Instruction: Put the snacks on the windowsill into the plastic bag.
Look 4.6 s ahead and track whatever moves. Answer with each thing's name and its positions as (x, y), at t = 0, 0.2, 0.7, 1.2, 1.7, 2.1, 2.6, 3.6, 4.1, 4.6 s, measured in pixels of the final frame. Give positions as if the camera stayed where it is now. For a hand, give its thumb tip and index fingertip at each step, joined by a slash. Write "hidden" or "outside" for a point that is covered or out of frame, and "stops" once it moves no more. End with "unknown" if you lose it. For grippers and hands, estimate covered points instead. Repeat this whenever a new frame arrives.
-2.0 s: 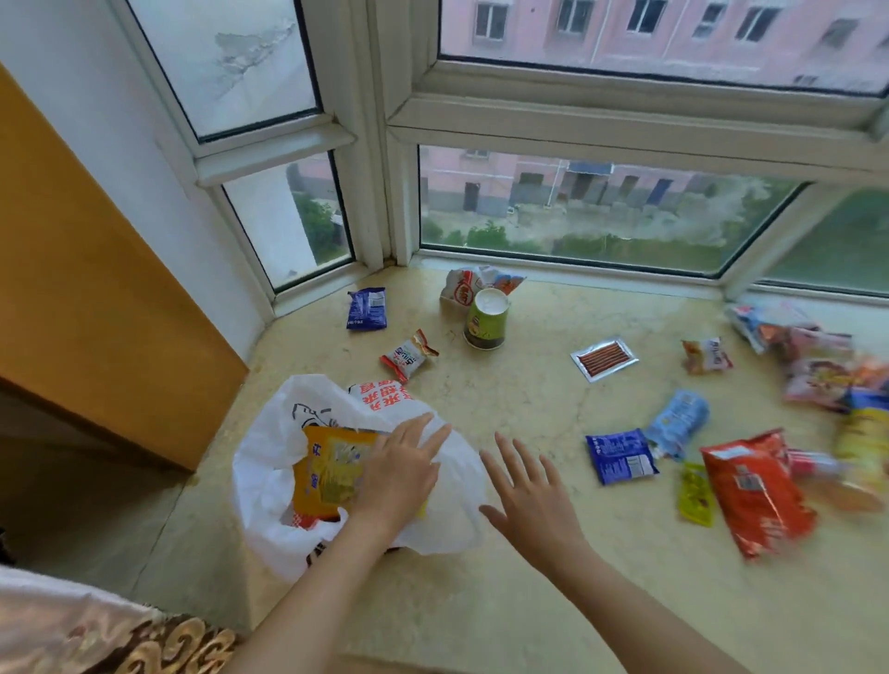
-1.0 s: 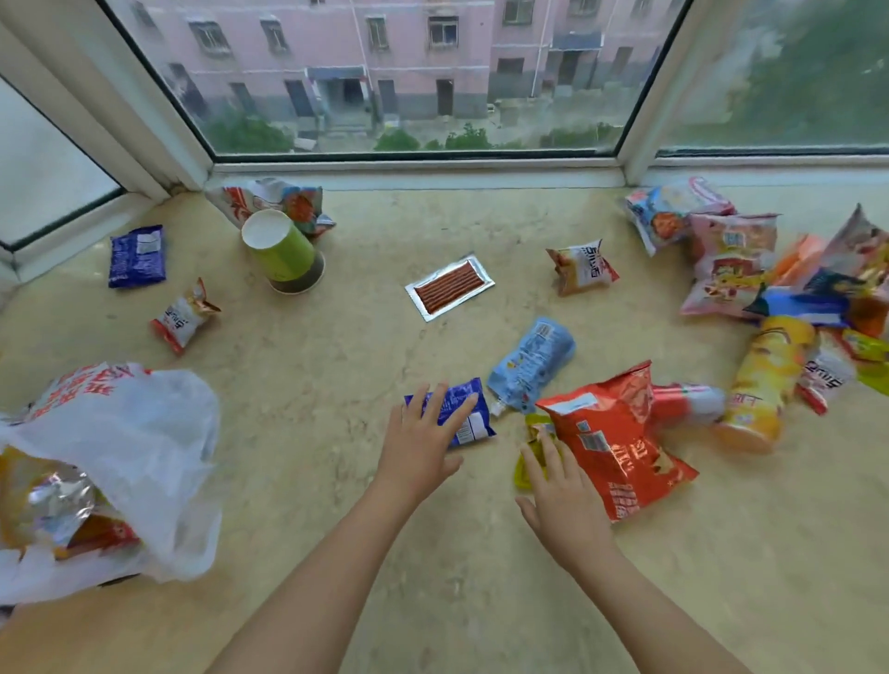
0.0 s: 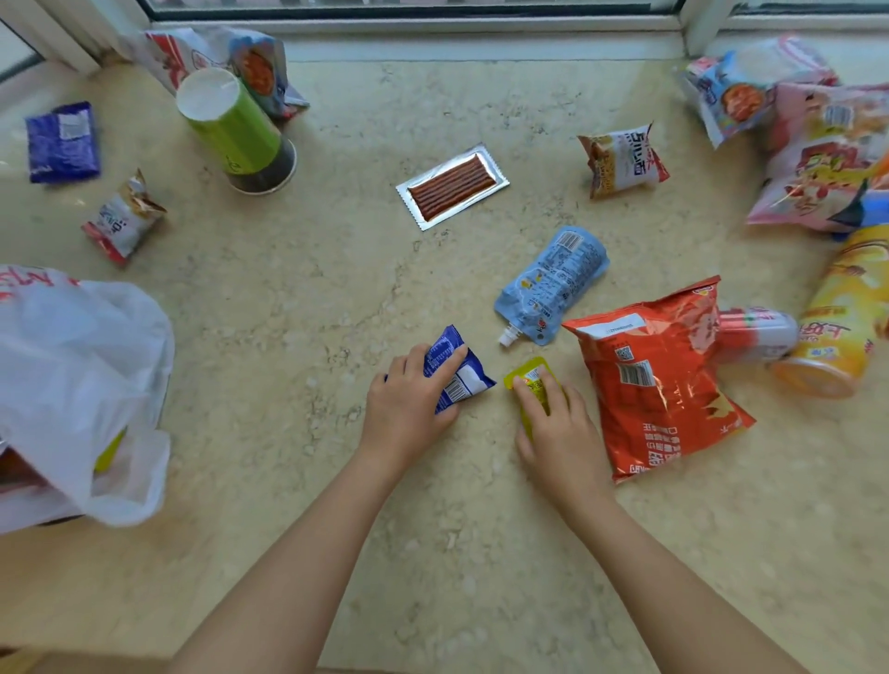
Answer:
dark blue snack packet: (447, 372) (429, 377) (259, 382) outside outside outside outside stops
small yellow-green sachet: (531, 388) (510, 400) (341, 397) outside outside outside hidden hidden hidden hidden
small white and red snack packet: (122, 218) (122, 218) (122, 218) (122, 218) (122, 218) (122, 218) (122, 218) (143, 213) (142, 200) (119, 219)
green instant noodle cup: (238, 132) (238, 132) (238, 132) (238, 132) (238, 132) (238, 132) (238, 132) (238, 132) (230, 146) (228, 246)
left hand: (448, 415)/(453, 355) (426, 426)/(432, 364) (252, 428)/(228, 357) outside outside outside outside (159, 224)/(143, 157) (151, 196)/(133, 144) (125, 211)/(97, 153)
right hand: (523, 435)/(521, 385) (510, 444)/(502, 403) (352, 425)/(330, 394) outside outside outside (54, 428)/(62, 374) (187, 149)/(195, 101) (189, 136)/(180, 68) (217, 274)/(175, 216)

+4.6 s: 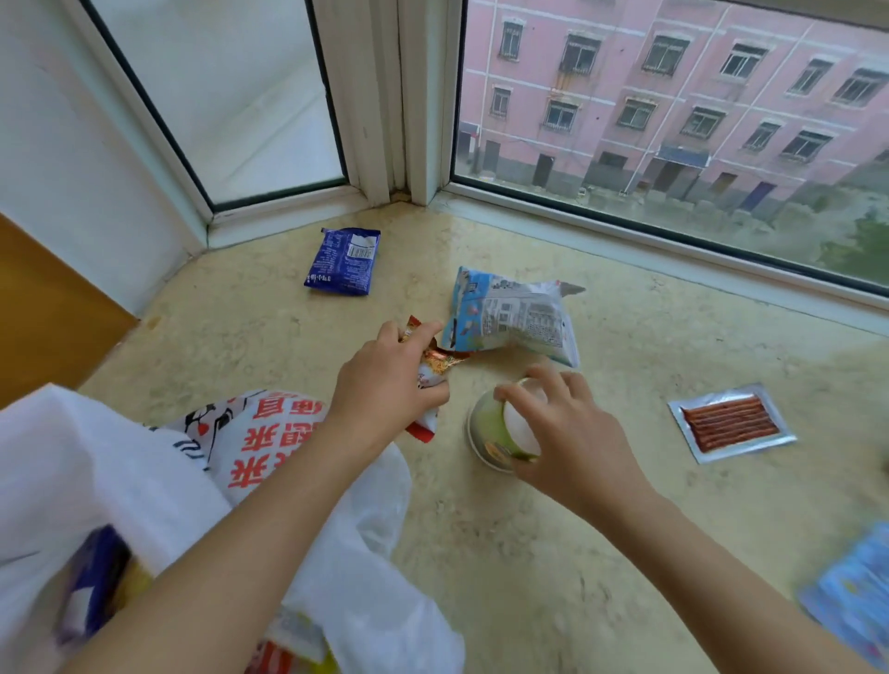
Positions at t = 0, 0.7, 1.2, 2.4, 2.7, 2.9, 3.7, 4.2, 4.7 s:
white plastic bag: (208, 535) (208, 535) (208, 535) (208, 535) (208, 535) (208, 535) (292, 508) (285, 522) (256, 552)
small white and red snack packet: (428, 375) (480, 507) outside outside outside outside outside stops
green instant noodle cup: (507, 425) (536, 512) (559, 627) outside outside outside (357, 482) (264, 542) (32, 570)
left hand: (443, 373)/(436, 310) (487, 482)/(482, 402) (480, 616)/(469, 510) outside/(92, 613) (135, 620)/(146, 513) (161, 534)/(181, 449) (167, 467)/(156, 373) outside outside/(24, 424)
right hand: (514, 469)/(500, 399) (519, 550)/(564, 441) outside/(592, 660) outside outside outside (304, 546)/(358, 449) (186, 636)/(267, 480) outside/(8, 499)

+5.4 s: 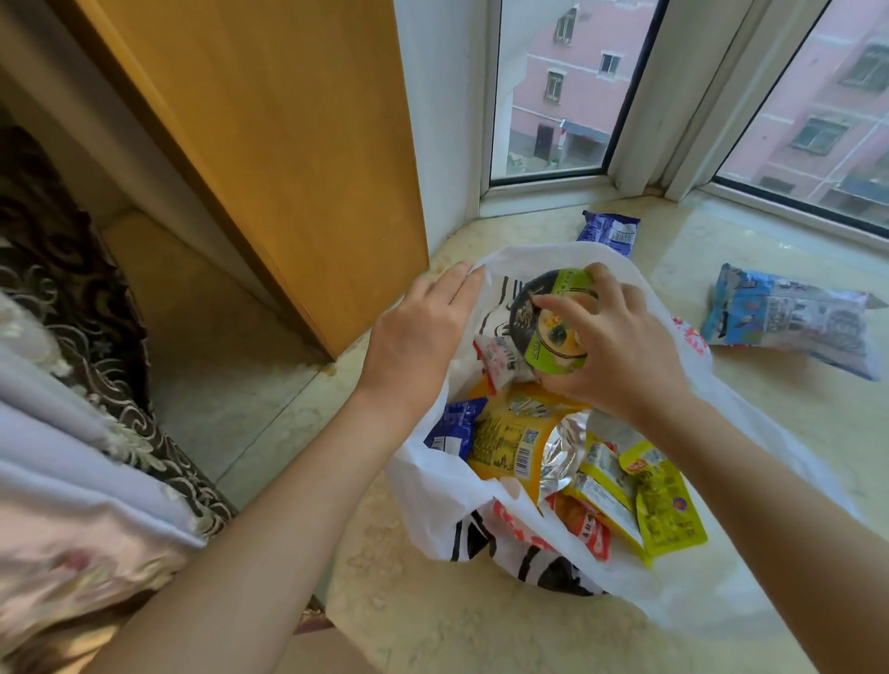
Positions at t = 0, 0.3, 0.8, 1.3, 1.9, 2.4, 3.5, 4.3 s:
white plastic bag: (569, 445) (589, 445) (602, 449) (595, 448) (594, 446) (584, 450) (578, 421) (512, 403)
green instant noodle cup: (556, 324) (557, 338) (578, 340) stops
left hand: (416, 340)/(468, 277) (434, 337)/(497, 273) (479, 336)/(527, 258) (600, 382)/(609, 313) (528, 343)/(589, 315) (534, 334)/(589, 310) (585, 456)/(622, 363) outside
right hand: (539, 378)/(542, 297) (527, 378)/(558, 304) (602, 369)/(590, 320) (598, 382)/(617, 328) (617, 396)/(644, 307) (617, 394)/(655, 314) (671, 497)/(658, 430) outside

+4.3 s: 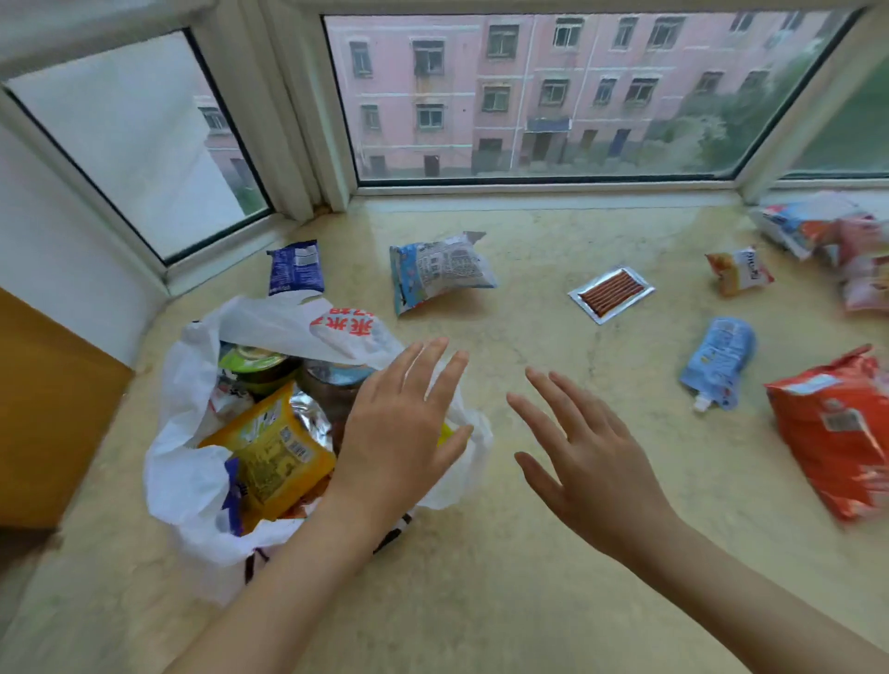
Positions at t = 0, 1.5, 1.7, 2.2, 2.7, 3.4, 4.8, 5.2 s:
silver packet of red snack sticks: (611, 293) (600, 295) (600, 295) (605, 294) (592, 313) (537, 365) hidden hidden
light blue spout pouch: (718, 361) (722, 349) (707, 348) (695, 352) (675, 366) (623, 384) (301, 410) (330, 421)
left hand: (467, 421)/(453, 351) (628, 314)/(623, 273) (627, 304)/(619, 275) (633, 302)/(614, 270) (614, 324)/(595, 285) (561, 389)/(527, 331) (265, 436)/(217, 384) (241, 435)/(264, 398)
right hand: (524, 449)/(519, 394) (731, 388)/(681, 351) (714, 387)/(675, 349) (704, 380)/(665, 343) (690, 383)/(654, 352) (653, 398)/(617, 359) (304, 436)/(284, 374) (328, 443)/(303, 378)

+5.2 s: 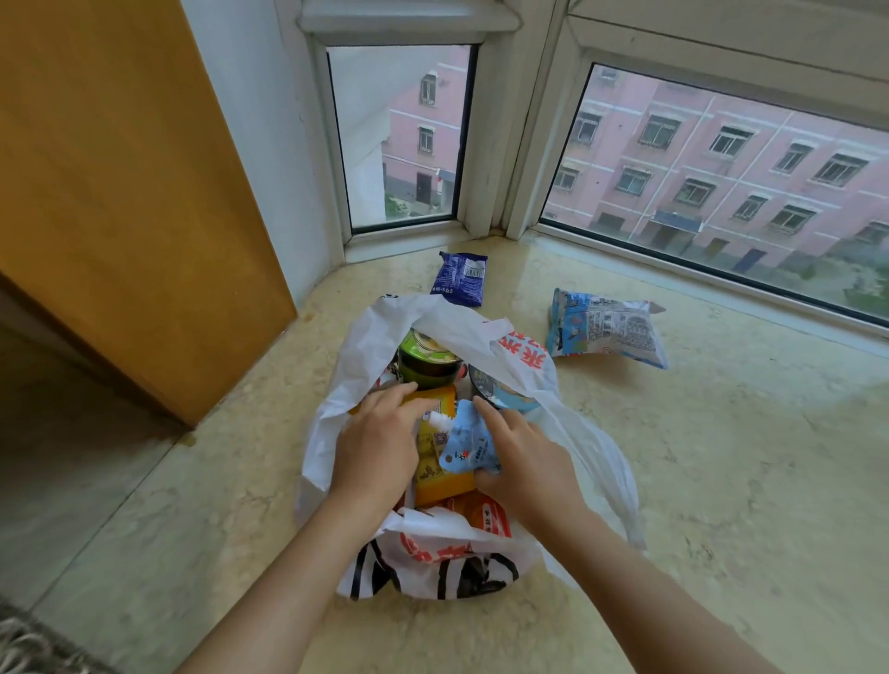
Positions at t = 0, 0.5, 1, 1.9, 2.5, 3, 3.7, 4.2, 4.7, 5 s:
light blue and white snack bag: (606, 327) (606, 327) (606, 327) (583, 322) (555, 321) (558, 337) (599, 344) (583, 363) (547, 376) (527, 381)
light blue spout pouch: (472, 438) (557, 490) stops
dark blue snack packet: (460, 278) (460, 278) (460, 278) (460, 278) (465, 269) (502, 267) (531, 275) (466, 403) (456, 424) (432, 454)
left hand: (403, 418)/(433, 391) (475, 394)/(479, 363) (572, 360)/(569, 329) (538, 301)/(523, 261) (484, 282)/(465, 251) (510, 280)/(504, 246) (542, 293)/(526, 239) (483, 420)/(465, 358) (499, 443)/(446, 384) (418, 438)/(400, 377)
right hand: (475, 462)/(476, 387) (542, 440)/(548, 388) (614, 411)/(616, 360) (584, 334)/(582, 289) (538, 327)/(551, 287) (543, 338)/(556, 300) (603, 366)/(607, 305) (590, 391)/(606, 315) (549, 408)/(566, 326) (533, 415)/(548, 334)

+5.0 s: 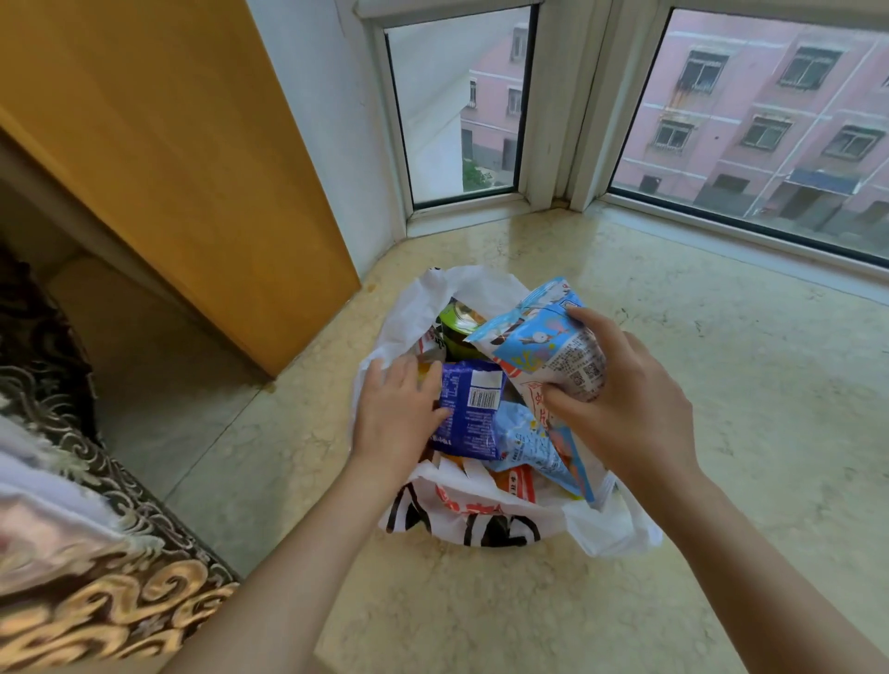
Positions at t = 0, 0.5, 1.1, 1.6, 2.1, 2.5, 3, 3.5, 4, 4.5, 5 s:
white plastic bag: (486, 417) (485, 420) (493, 412) (483, 406) (452, 407) (464, 405) (486, 403) (590, 412) (570, 417) (505, 416) (505, 416)
light blue and white snack bag: (550, 356) (497, 377) (478, 367) (448, 352) (423, 374) (456, 401) stops
left hand: (449, 402)/(437, 346) (368, 349)/(363, 353) (452, 307)/(446, 319) (364, 243)/(385, 209) (264, 264)/(283, 225) (541, 413)/(566, 382) (608, 474)/(622, 425) (590, 439)/(613, 402) (619, 423)/(618, 380) (728, 507)/(708, 461) outside
right hand: (545, 388)/(569, 310) (488, 409)/(507, 338) (469, 400)/(471, 331) (425, 363)/(414, 346) (389, 399)/(399, 350) (606, 458)/(584, 404) (718, 433)/(710, 405) outside outside outside outside

